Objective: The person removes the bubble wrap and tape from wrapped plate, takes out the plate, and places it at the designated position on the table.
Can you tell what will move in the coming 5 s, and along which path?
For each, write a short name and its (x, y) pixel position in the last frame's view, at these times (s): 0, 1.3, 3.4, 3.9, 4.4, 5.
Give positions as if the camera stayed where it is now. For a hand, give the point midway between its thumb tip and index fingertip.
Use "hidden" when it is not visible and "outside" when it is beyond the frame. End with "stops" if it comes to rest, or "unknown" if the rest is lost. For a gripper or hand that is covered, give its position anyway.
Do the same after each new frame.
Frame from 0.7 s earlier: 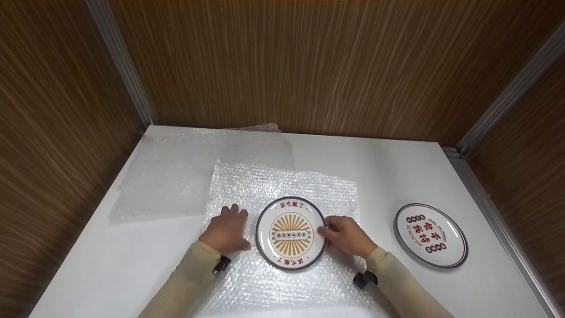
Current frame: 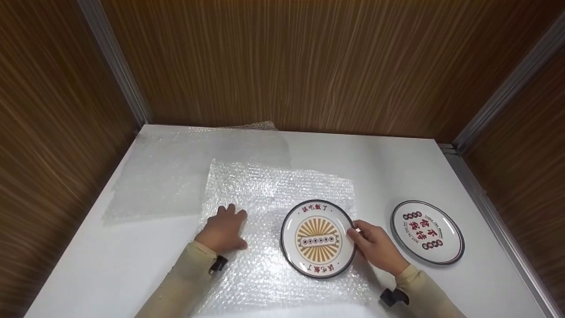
white plate with orange sunburst design: (318, 239) (406, 192) hidden hidden (401, 177) (401, 177)
right hand: (351, 231) (443, 196) unknown

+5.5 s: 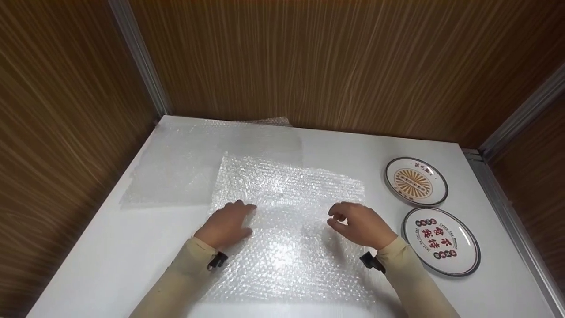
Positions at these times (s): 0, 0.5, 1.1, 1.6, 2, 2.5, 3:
clear bubble wrap sheet: (289, 222) (287, 222) (281, 226) (257, 210) (220, 191) (207, 178) (199, 184)
left hand: (256, 214) (217, 205) (220, 220) (190, 195) (151, 175) (139, 162) (147, 164)
right hand: (332, 219) (334, 236) (330, 243) (332, 229) (331, 231) (332, 230) (335, 223)

